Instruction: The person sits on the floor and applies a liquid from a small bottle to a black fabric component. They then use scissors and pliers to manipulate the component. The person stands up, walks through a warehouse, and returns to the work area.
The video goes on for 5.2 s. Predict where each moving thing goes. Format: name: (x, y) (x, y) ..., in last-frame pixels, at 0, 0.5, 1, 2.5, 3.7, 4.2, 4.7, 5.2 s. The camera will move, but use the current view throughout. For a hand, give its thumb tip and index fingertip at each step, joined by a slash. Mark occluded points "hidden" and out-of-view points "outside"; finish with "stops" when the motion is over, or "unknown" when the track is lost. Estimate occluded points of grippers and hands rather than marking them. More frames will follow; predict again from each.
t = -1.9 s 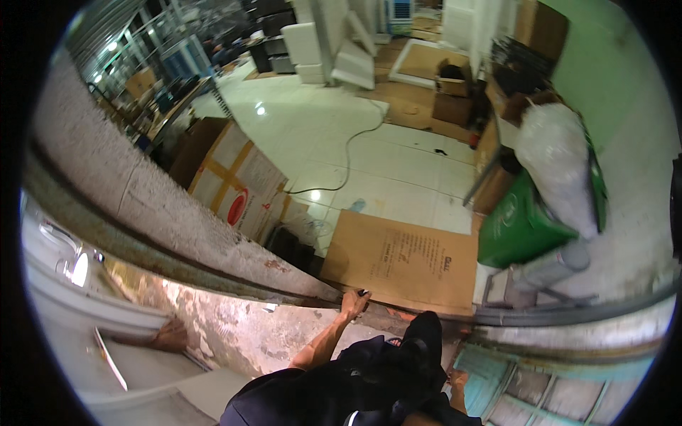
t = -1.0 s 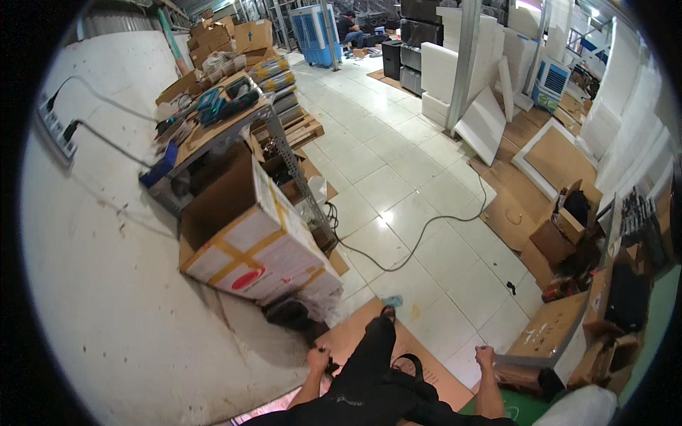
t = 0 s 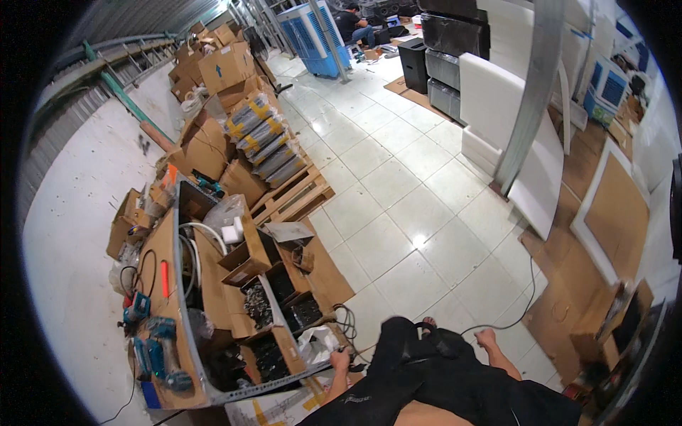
black fabric scraps: (353, 363) (361, 277) (352, 150) (333, 75) (380, 34) (401, 23) (416, 17) (428, 15)
left hand: (350, 347)/(344, 350) (360, 265)/(357, 273) (351, 144)/(349, 150) (336, 74)/(334, 75) (382, 34)/(380, 35) (403, 22)/(401, 23) (417, 16)/(415, 17) (429, 14)/(427, 15)
right hand: (475, 333)/(479, 339) (472, 230)/(476, 233) (448, 174)/(452, 180) (387, 56)/(389, 59) (420, 35)/(422, 37) (434, 27)/(435, 29) (444, 26)/(444, 27) (457, 14)/(458, 16)

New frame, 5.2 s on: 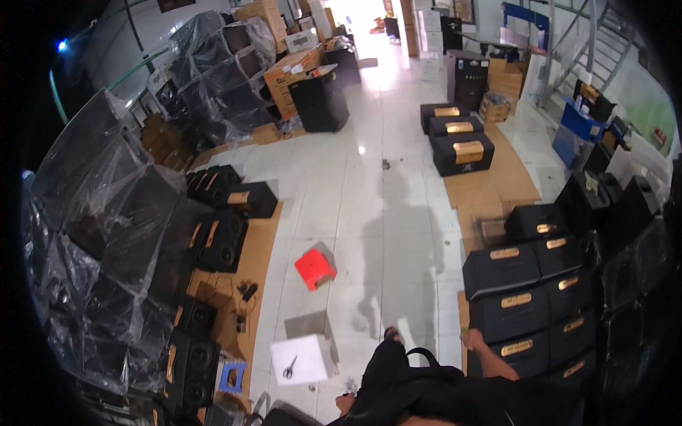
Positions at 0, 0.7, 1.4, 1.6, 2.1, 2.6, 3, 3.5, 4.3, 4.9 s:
black fabric scraps: (350, 396) (329, 256) (330, 155) (333, 128) (341, 117) (349, 88) (353, 80) (360, 77) (367, 59) (371, 55)
left hand: (353, 393)/(347, 399) (327, 244)/(320, 251) (334, 148)/(332, 151) (335, 124)/(334, 128) (343, 116)/(340, 118) (350, 85)/(348, 87) (354, 78)/(352, 80) (362, 76)/(359, 78) (368, 58)/(366, 59) (371, 54)/(369, 55)
right hand: (460, 338)/(466, 339) (422, 245)/(431, 251) (414, 161)/(416, 164) (401, 149)/(404, 151) (396, 100)/(399, 103) (395, 92)/(397, 94) (394, 84)/(396, 86) (396, 66)/(398, 67) (398, 61)/(399, 61) (399, 52)/(400, 53)

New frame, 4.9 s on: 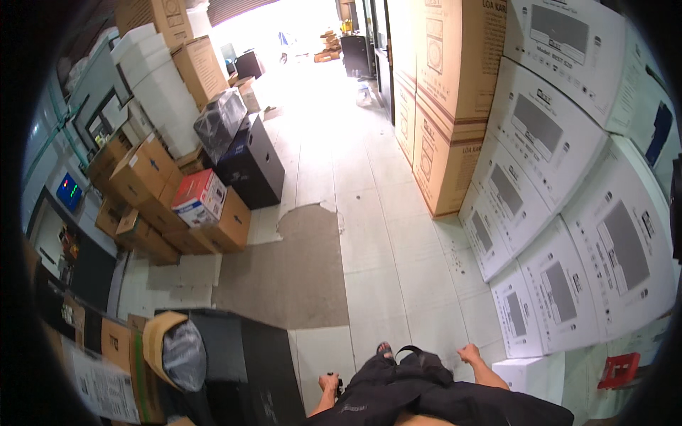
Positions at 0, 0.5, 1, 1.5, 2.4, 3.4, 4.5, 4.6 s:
black fabric scraps: (338, 384) (328, 266) (331, 225) (324, 137) (322, 116) (311, 93) (305, 75) (304, 75)
left hand: (336, 375)/(330, 380) (329, 253)/(323, 258) (334, 222)/(330, 229) (328, 132)/(326, 136) (324, 114)/(322, 117) (313, 91)/(310, 94) (307, 74)/(305, 76) (306, 74)/(303, 76)
right hand: (457, 352)/(460, 355) (434, 285)/(439, 289) (409, 167)/(413, 169) (400, 164)/(406, 167) (371, 100)/(374, 102) (341, 73)/(343, 75) (330, 58)/(332, 60) (329, 58)/(331, 60)

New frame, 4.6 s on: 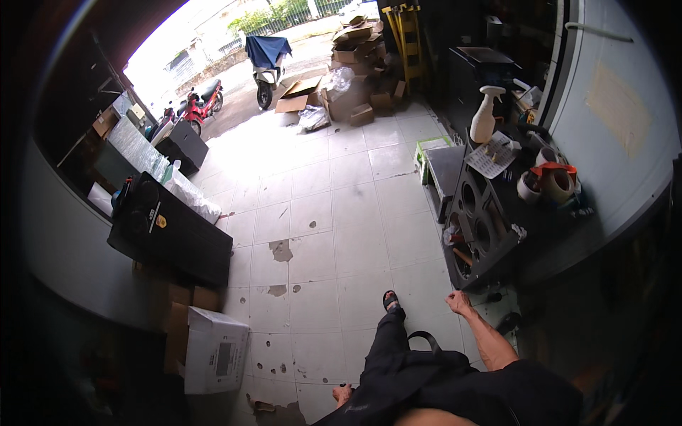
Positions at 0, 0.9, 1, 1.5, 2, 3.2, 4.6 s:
black fabric scraps: (346, 387) (369, 123) (369, 108) (363, 72) (369, 54) hidden hidden
left hand: (352, 384)/(343, 388) (371, 103)/(372, 107) (368, 93)/(368, 95) (363, 67)/(364, 69) (367, 52)/(372, 52) (377, 88)/(379, 89) (416, 161)/(415, 161)
right hand: (446, 299)/(450, 298) (380, 114)/(371, 124) (377, 102)/(364, 110) (370, 71)/(371, 75) (370, 52)/(371, 51) (386, 91)/(385, 96) (318, 169)/(317, 164)

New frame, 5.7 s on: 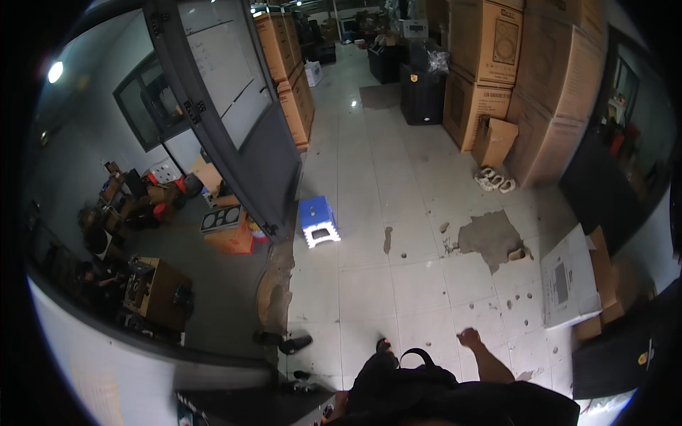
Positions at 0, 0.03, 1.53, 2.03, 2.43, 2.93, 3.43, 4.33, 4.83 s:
left hand: (350, 384)/(351, 388) (346, 373)/(347, 377) (326, 144)/(328, 146) (333, 135)/(332, 138) (331, 116)/(330, 118) (326, 91)/(326, 93) (330, 90)/(331, 92) (328, 71)/(328, 72) (328, 66)/(328, 66)
right hand: (456, 336)/(462, 337) (458, 335)/(464, 338) (400, 155)/(406, 159) (377, 107)/(381, 110) (376, 102)/(382, 104) (370, 90)/(372, 92) (358, 70)/(359, 72) (354, 64)/(356, 65) (353, 58)/(354, 58)

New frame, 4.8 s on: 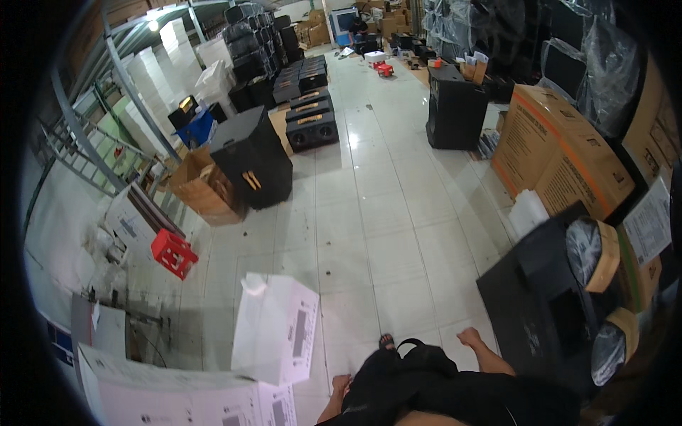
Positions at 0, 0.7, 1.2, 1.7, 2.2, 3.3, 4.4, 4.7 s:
left hand: (348, 374)/(351, 379) (345, 249)/(347, 254) (336, 178)/(335, 182) (339, 133)/(338, 137) (349, 119)/(349, 122) (351, 81)/(350, 83) (339, 64)/(339, 65) (337, 62)/(337, 63)
right hand: (458, 336)/(464, 341) (427, 212)/(431, 217) (413, 161)/(418, 165) (405, 135)/(409, 139) (392, 89)/(395, 93) (383, 63)/(385, 65) (366, 58)/(368, 59) (355, 46)/(357, 48)

